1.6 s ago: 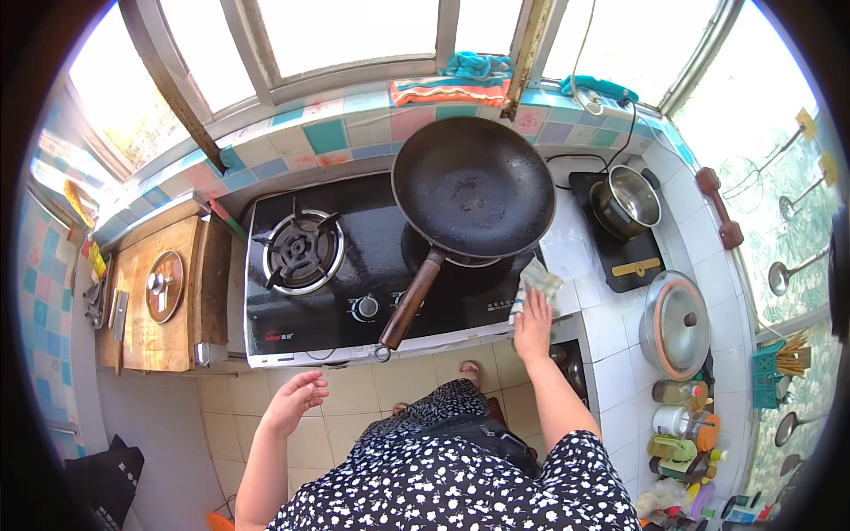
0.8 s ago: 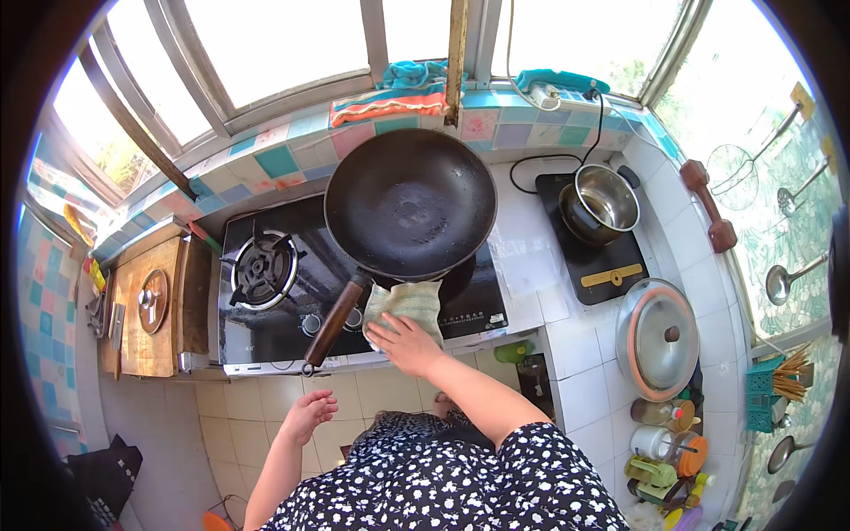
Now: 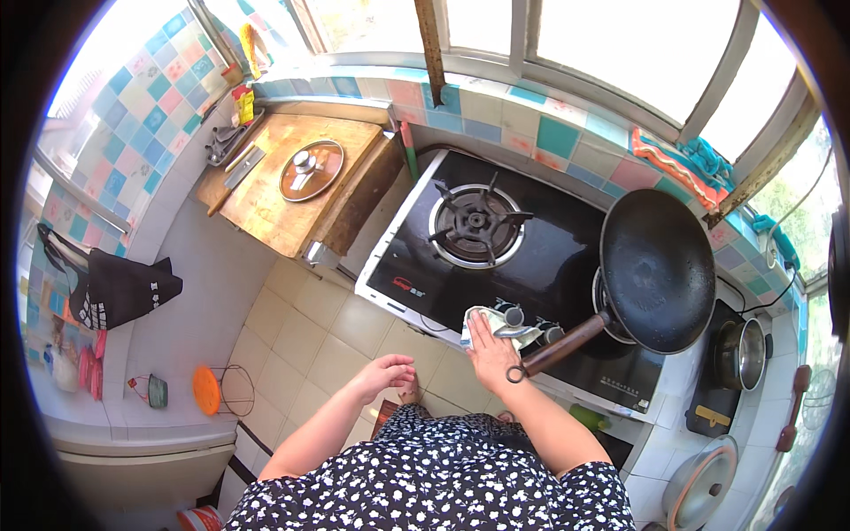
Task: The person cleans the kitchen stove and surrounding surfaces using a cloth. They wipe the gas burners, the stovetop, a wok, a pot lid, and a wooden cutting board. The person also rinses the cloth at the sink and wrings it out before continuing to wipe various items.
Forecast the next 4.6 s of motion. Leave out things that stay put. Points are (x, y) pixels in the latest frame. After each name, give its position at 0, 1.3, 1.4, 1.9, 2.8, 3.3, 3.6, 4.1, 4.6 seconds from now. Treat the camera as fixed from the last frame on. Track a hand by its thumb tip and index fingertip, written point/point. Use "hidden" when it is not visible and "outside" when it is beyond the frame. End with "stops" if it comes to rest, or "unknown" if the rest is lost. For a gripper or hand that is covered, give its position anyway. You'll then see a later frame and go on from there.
blue-striped cleaning cloth: (494, 327) (487, 307) (494, 305) (506, 312) (542, 429) (632, 384) (630, 416) (720, 424) (704, 441)
glass pot lid with silver knob: (312, 171) (312, 171) (312, 171) (315, 170) (463, 185) (603, 285) (617, 285) (745, 359) (766, 364)
left hand: (405, 368)/(412, 363) (350, 325)/(357, 320) (341, 312)/(348, 307) (313, 179)/(304, 158) (469, 178)/(483, 157) (587, 267)/(601, 241) (594, 265)/(607, 243) (724, 337)/(735, 314) (753, 359)/(759, 348)
right hand: (474, 351)/(473, 322) (469, 341)/(472, 314) (477, 335)/(485, 309) (487, 335)/(493, 320) (578, 442)/(577, 433) (649, 389)/(647, 380) (664, 418)/(663, 411) (734, 426)/(731, 427) (715, 445)/(718, 428)

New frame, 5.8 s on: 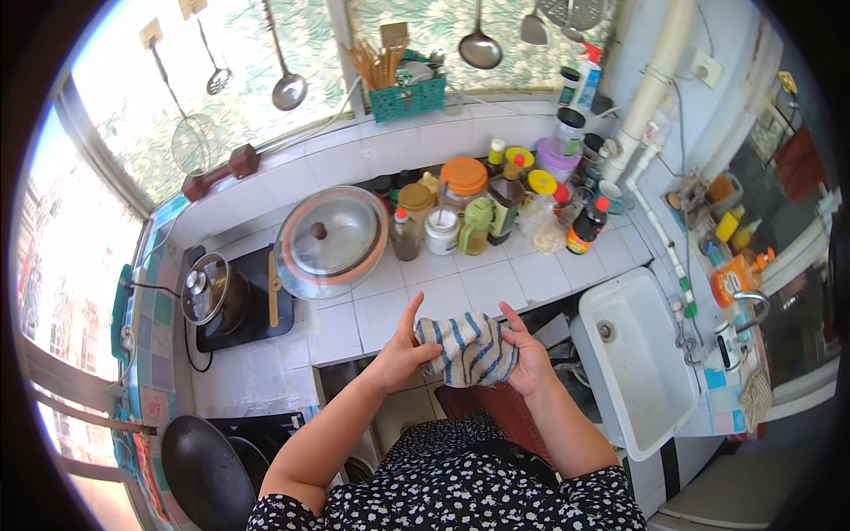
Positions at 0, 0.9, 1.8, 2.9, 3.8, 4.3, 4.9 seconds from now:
blue-striped cleaning cloth: (467, 349) (674, 339) (669, 326) (659, 315) (650, 325) (665, 335) (686, 340)
left hand: (441, 348)/(428, 302) (675, 317)/(670, 317) (667, 301)/(669, 312) (656, 295)/(654, 307) (654, 313)/(653, 320) (675, 323)/(670, 328) (687, 334)/(680, 318)
right hand: (506, 332)/(499, 307) (733, 361)/(740, 350) (687, 330)/(683, 329) (666, 306)/(669, 307) (745, 363)/(750, 356) (733, 363)/(730, 366) (696, 330)/(692, 326)

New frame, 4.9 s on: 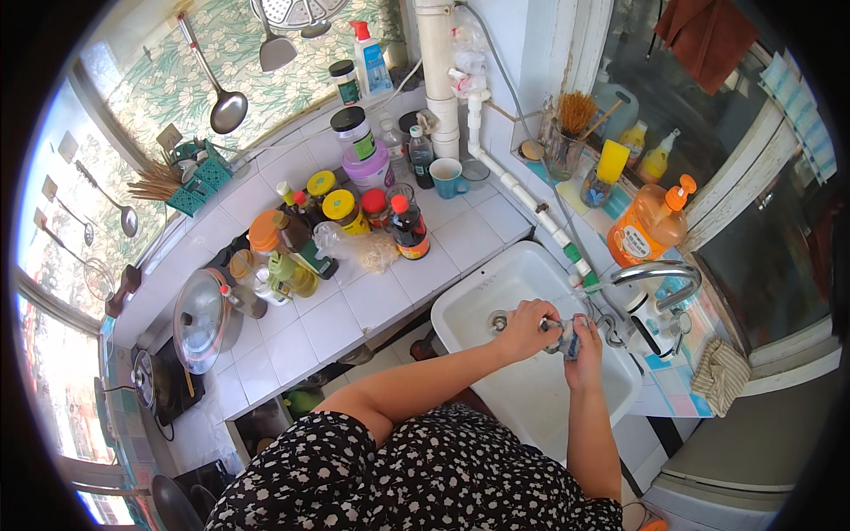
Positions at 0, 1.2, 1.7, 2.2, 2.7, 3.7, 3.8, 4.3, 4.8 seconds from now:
blue-striped cleaning cloth: (564, 339) (556, 346) (561, 340) (555, 359) (553, 351) (530, 356) (512, 359) (314, 433) (234, 486)
left hand: (562, 332)/(552, 308) (540, 351)/(538, 346) (539, 336)/(540, 330) (544, 382)/(536, 370) (543, 347)/(542, 343) (529, 339)/(530, 337) (501, 340)/(506, 335) (311, 424)/(312, 399) (201, 478)/(201, 461)
right hand: (577, 322)/(573, 316) (558, 351)/(562, 334) (550, 355)/(566, 327) (561, 367)/(563, 354) (547, 357)/(551, 354) (541, 351)/(539, 336) (523, 363)/(522, 343) (381, 415)/(372, 415) (224, 463)/(222, 466)

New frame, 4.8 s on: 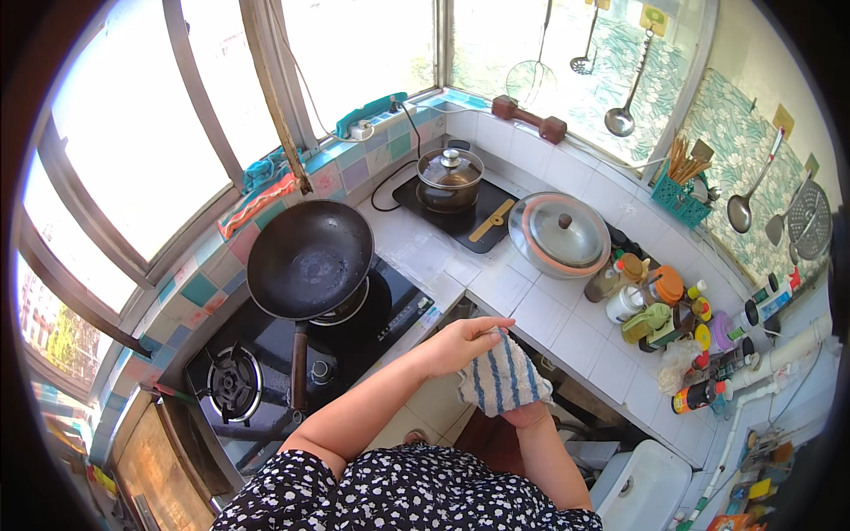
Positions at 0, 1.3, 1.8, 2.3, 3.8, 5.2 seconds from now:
blue-striped cleaning cloth: (502, 376) (539, 243) (483, 230) (471, 212) (433, 183) hidden
glass pot lid with silver knob: (450, 169) (451, 170) (440, 166) (418, 148) (393, 172) (429, 154)
small steel pot with black handles: (449, 182) (451, 180) (441, 176) (415, 160) (390, 185) (425, 167)
left hand: (500, 336)/(512, 324) (430, 201)/(429, 205) (421, 204)/(427, 206) (382, 201)/(391, 205) (362, 230)/(367, 232) (402, 198)/(409, 204)
right hand: (529, 358)/(497, 342) (546, 230)/(526, 227) (472, 235)/(479, 227) (459, 214)/(475, 202) (421, 188)/(425, 177) (406, 213)/(405, 205)

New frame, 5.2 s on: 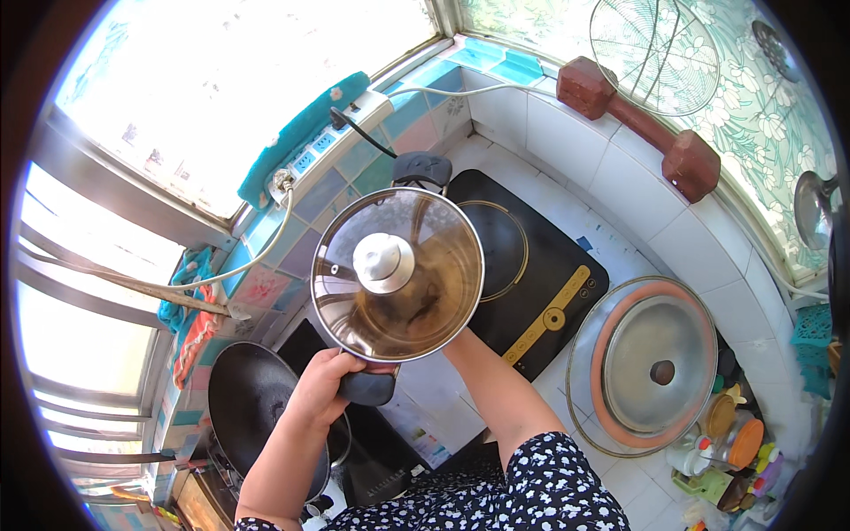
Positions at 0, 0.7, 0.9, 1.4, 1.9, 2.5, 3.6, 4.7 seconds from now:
blue-striped cleaning cloth: hidden (539, 444) (564, 444) (479, 459) (380, 453) (317, 520) (274, 518) (236, 457)
glass pot lid with silver knob: (397, 275) (465, 229) stops
small steel pot with black handles: (401, 281) (467, 241) stops
left hand: (361, 361)/(380, 354) (449, 285)/(458, 281) (444, 328)/(445, 309) (506, 505)/(483, 472) outside/(384, 530) outside (276, 512)/(261, 502) (238, 460)/(229, 444)
right hand: (404, 298)/(403, 276) (550, 454)/(538, 426) (588, 445)/(557, 432) (499, 436)/(464, 437) (380, 472)/(373, 445) outside/(312, 514) (285, 514)/(272, 503) (294, 501)/(292, 484)

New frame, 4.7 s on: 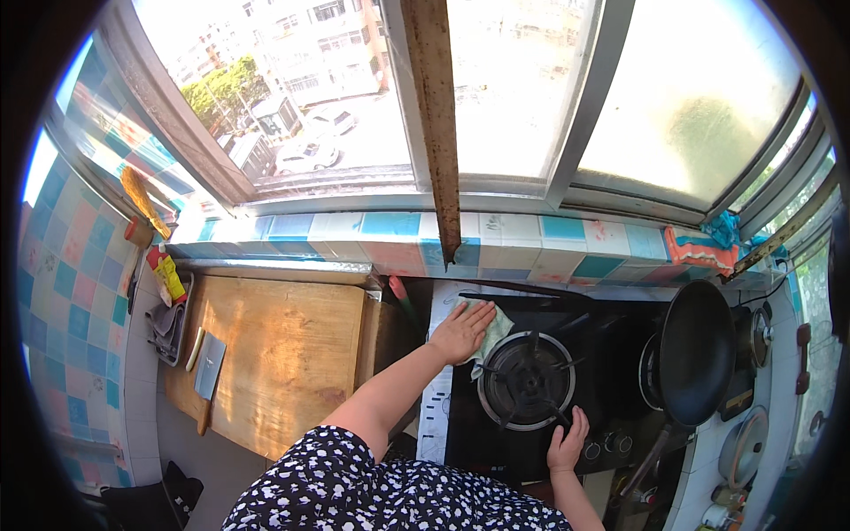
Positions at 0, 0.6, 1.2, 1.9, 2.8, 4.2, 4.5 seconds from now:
blue-striped cleaning cloth: (483, 329) (528, 323) (617, 337) (610, 340) (605, 351) (632, 476) (644, 435)
left hand: (483, 335)/(494, 311) (526, 321)/(547, 312) (620, 338)/(635, 329) (608, 373)/(623, 357) (588, 386)/(605, 359) (626, 500)/(643, 484) (602, 501)/(615, 483)
right hand: (559, 428)/(576, 409) (552, 433)/(571, 413) (542, 438)/(561, 417) (548, 427)/(569, 409) (605, 486)/(611, 475) (647, 470)/(628, 470) (662, 436)/(659, 424)

